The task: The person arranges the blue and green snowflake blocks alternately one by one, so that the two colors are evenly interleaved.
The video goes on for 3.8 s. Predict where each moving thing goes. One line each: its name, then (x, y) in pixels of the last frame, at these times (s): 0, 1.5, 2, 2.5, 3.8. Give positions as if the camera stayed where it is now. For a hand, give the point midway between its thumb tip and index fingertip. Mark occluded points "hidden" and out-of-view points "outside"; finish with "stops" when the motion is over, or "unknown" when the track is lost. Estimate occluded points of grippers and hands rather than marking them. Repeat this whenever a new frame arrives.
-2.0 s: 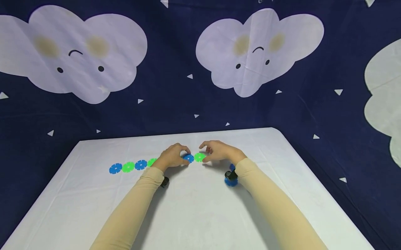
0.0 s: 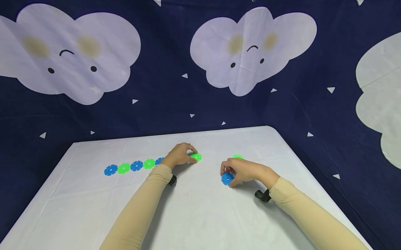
blue snowflake block: (227, 178) (219, 165) (213, 159) (209, 156) (207, 156)
right hand: (227, 182) (218, 166) (213, 160) (209, 157) (208, 156)

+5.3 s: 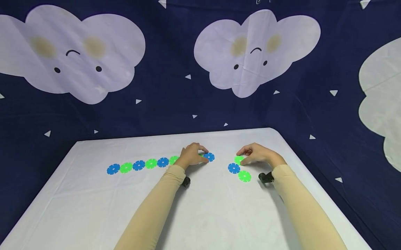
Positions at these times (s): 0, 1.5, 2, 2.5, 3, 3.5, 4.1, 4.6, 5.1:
green snowflake block: (240, 160) (240, 157) (233, 152) (223, 154) (220, 155) stops
left hand: (209, 156) (210, 157) (209, 157) (209, 157) (209, 157) (210, 158) (210, 157) (214, 155) (220, 156)
right hand: (240, 161) (240, 159) (232, 154) (222, 156) (219, 158) (219, 158) (221, 152) (231, 161) (233, 169)

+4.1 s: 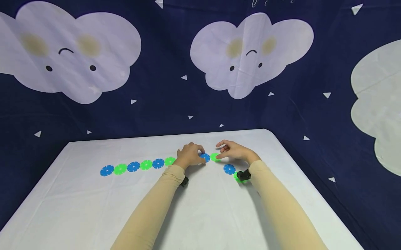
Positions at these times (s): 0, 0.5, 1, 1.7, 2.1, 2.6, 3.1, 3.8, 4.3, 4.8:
blue snowflake block: (229, 169) (229, 169) (229, 168) (229, 167) (230, 168) (230, 167) (233, 161) (230, 156) (227, 156) (226, 156)
left hand: (205, 158) (210, 156) (215, 156) stops
right hand: (217, 153) (227, 162) (229, 169) (229, 169) (230, 170) (230, 170) (233, 163) (230, 157) (227, 157) (226, 157)

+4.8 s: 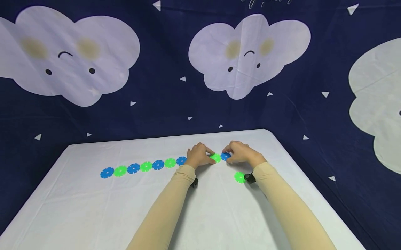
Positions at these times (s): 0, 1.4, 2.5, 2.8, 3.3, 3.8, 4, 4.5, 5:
green snowflake block: (241, 177) (241, 177) (241, 177) (241, 176) (242, 176) (243, 174) (243, 175) (245, 176) (245, 164)
left hand: (215, 159) (217, 156) (227, 157) unknown
right hand: (225, 158) (237, 164) (238, 178) (239, 179) (242, 179) (240, 177) (243, 178) (245, 179) (244, 167)

